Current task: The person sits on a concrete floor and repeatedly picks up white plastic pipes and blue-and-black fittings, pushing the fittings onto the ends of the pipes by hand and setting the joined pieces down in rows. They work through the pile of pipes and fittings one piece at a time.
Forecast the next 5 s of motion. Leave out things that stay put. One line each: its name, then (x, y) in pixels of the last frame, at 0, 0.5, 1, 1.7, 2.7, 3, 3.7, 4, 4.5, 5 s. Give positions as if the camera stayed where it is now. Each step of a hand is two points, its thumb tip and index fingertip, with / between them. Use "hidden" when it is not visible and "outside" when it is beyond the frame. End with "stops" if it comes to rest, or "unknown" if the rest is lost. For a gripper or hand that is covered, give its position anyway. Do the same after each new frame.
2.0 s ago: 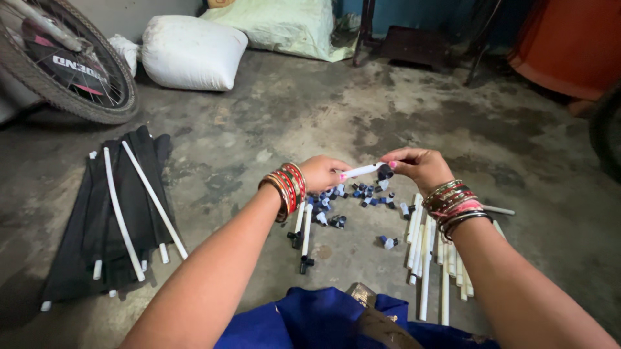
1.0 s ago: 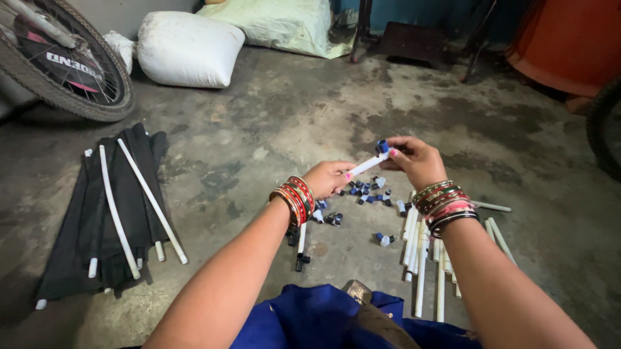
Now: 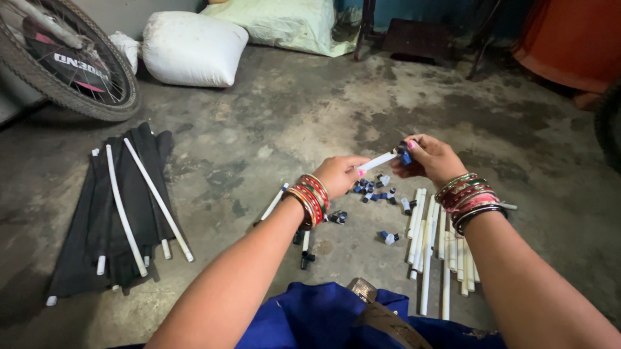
white pipe with black end fitting: (365, 167) (371, 163) (370, 165) (365, 179) (275, 189) (279, 194) (277, 202) stops
blue-and-black fitting: (404, 153) (404, 148) (403, 161) (400, 175) (287, 178) (292, 183) stops
white pipe with blue band and black fitting: (273, 205) (273, 205) (273, 205) (273, 205) (273, 205) (273, 205) (257, 177) (281, 166) (336, 175) (344, 175)
blue-and-black fitting: (339, 217) (339, 217) (339, 217) (339, 217) (339, 217) (339, 217) (347, 208) (357, 188) (377, 166) (378, 170)
left hand: (363, 173)/(370, 160) (360, 173)/(372, 158) (361, 171)/(372, 159) (357, 184)/(370, 172) (274, 200)/(272, 194) (277, 202)/(278, 194) (256, 189)/(256, 187) (279, 179)/(280, 165) (334, 184)/(338, 174) (340, 183)/(346, 173)
right hand: (412, 142)/(403, 147) (408, 138)/(399, 158) (406, 145)/(403, 161) (402, 157)/(397, 157) (350, 185)/(354, 185) (344, 197)/(345, 195) (349, 207)/(348, 202) (360, 187)/(357, 180) (381, 173)/(381, 159) (386, 171)/(384, 163)

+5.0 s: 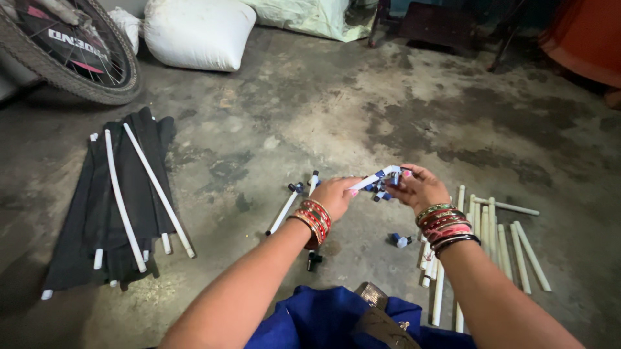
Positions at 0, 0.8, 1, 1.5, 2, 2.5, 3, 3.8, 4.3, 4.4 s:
white pipe with blue band and black fitting: (360, 185) (348, 180) (347, 181) (356, 177) (351, 180) (350, 178) (342, 194) (348, 201) stops
blue-and-black fitting: (395, 174) (381, 171) (379, 169) (392, 174) (386, 173) (399, 169) (392, 214) stops
pale blue-and-black fitting: (423, 206) (423, 206) (423, 206) (423, 206) (423, 206) (423, 206) (423, 206) (423, 206) (420, 219) (415, 217)
left hand: (354, 191)/(361, 180) (339, 184)/(351, 174) (341, 184)/(351, 173) (340, 183)/(357, 170) (341, 185)/(356, 171) (334, 185)/(347, 173) (331, 201)/(340, 190) (337, 207)/(345, 197) stops
right hand: (405, 178)/(403, 168) (390, 164)/(389, 175) (391, 171)/(387, 163) (393, 161)/(399, 178) (392, 166)/(388, 163) (405, 163)/(402, 169) (402, 211)/(399, 205) (432, 217)/(433, 198) (420, 225)/(415, 212) (419, 214)/(417, 207)

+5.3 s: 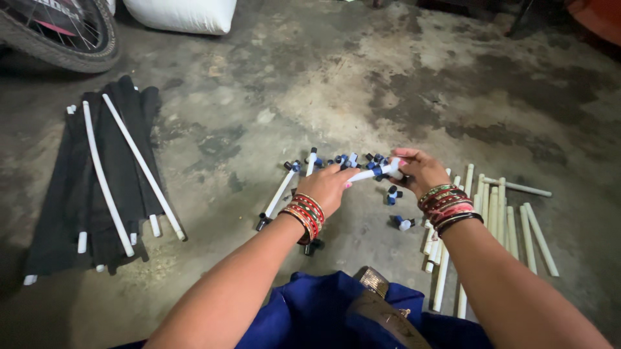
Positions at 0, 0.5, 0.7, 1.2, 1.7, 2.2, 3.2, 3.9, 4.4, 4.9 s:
white pipe with blue band and black fitting: (359, 176) (353, 170) (353, 169) (361, 165) (356, 167) (359, 166) (255, 181) (251, 191) stops
pale blue-and-black fitting: (392, 167) (389, 154) (391, 154) (389, 152) (389, 158) (391, 157) (267, 164) (261, 163) stops
left hand: (346, 184)/(356, 171) (344, 175)/(353, 164) (343, 175)/(354, 162) (340, 173)/(360, 159) (345, 172)/(358, 157) (342, 172)/(360, 159) (249, 187)/(250, 177) (305, 190)/(308, 179) (311, 207)/(315, 199) (312, 210)/(315, 202)
right hand: (402, 163)/(395, 154) (398, 161)/(394, 143) (401, 159)/(395, 143) (399, 152)/(395, 145) (394, 147)/(388, 149) (394, 147)/(400, 159) (407, 192)/(405, 188) (447, 225)/(444, 220) (444, 242)/(457, 238) (434, 241)/(443, 246)

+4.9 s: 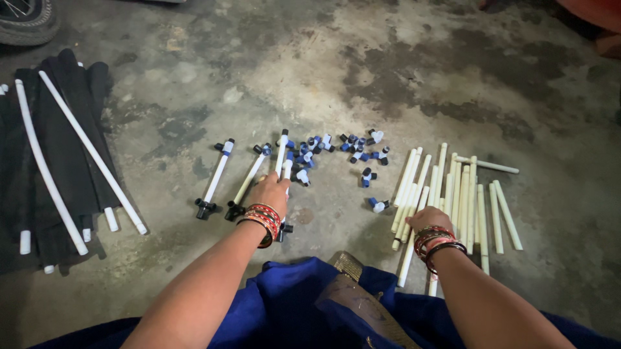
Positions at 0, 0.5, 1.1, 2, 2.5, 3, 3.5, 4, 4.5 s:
white pipe with fittings on both ends: (285, 186) (285, 186) (289, 181) (311, 178) (327, 180) (330, 175) (331, 170) (334, 170) (338, 167)
plain white pipe: hidden hidden (401, 214) (406, 186) (412, 151) (411, 144) (411, 136) stops
left hand: (284, 195)/(287, 186) (286, 197)/(288, 193) (283, 194)/(285, 184) (313, 186)/(312, 176) (329, 182)/(328, 177) (330, 178)/(329, 175) (332, 173)/(333, 168) (334, 174)/(334, 172) (337, 171)/(338, 167)
right hand: (407, 220)/(416, 224) (390, 215)/(412, 219) (394, 223)/(413, 227) (401, 194)/(402, 195) (390, 156)/(389, 157) (386, 150)/(383, 151) (382, 145)/(381, 147) (387, 148)/(384, 141) (386, 142)/(387, 150)

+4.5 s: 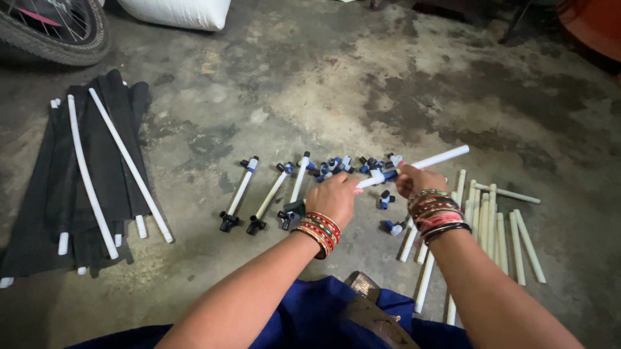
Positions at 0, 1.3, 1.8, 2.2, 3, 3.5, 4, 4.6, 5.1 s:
white pipe with fittings on both ends: (359, 185) (309, 214) (309, 207) (305, 211) (309, 224) (302, 224) stops
white pipe with fittings on both ends: (298, 184) (298, 184) (298, 184) (298, 184) (298, 184) (298, 184) (298, 184) (295, 183) (327, 186)
plain white pipe: (432, 161) (407, 167) (404, 166) (409, 179) (380, 185) (351, 187) stops
plain white pipe: (412, 233) (412, 233) (412, 233) (412, 233) (412, 233) (412, 233) (412, 233) (431, 166) (443, 177)
left hand: (357, 190)/(358, 186) (354, 196)/(360, 187) (360, 197)/(363, 189) (354, 199)/(363, 190) (339, 216)/(346, 202) (310, 210)/(320, 197) (301, 208)/(302, 198) (292, 199)/(295, 189) (330, 193)/(324, 192)
right hand: (405, 166)/(405, 173) (386, 175)/(383, 178) (387, 170)/(380, 171) (385, 179)/(383, 187) (385, 187)/(384, 191) (426, 244)/(431, 243) (410, 250)/(420, 243) (401, 187)/(398, 186) (403, 187)/(400, 188)

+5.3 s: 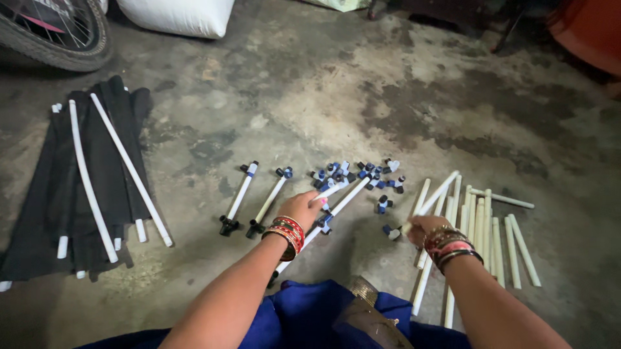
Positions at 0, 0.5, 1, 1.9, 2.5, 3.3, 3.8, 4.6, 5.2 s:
white pipe with fittings on both ends: (321, 196) (324, 197) (324, 195) (339, 199) (344, 201) (321, 205) (305, 210) (305, 205) (299, 202)
plain white pipe: (431, 201) (420, 220) (435, 212) (412, 172) (413, 170) (409, 167) (410, 163) (408, 162) (402, 165)
left hand: (326, 200)/(319, 196) (326, 202)/(319, 202) (326, 201)/(317, 205) (341, 199)/(338, 195) (343, 199)/(344, 199) (357, 199)/(352, 196) (354, 195)/(343, 180) (355, 192)/(343, 181) (344, 191)/(341, 178)
right hand: (410, 232)/(411, 228) (436, 243)/(436, 232) (411, 226)/(423, 225) (393, 178)/(390, 175) (389, 177)/(389, 180) (381, 180)/(377, 179) (379, 170)/(376, 172) (388, 164)/(387, 159) (385, 174)/(383, 168)

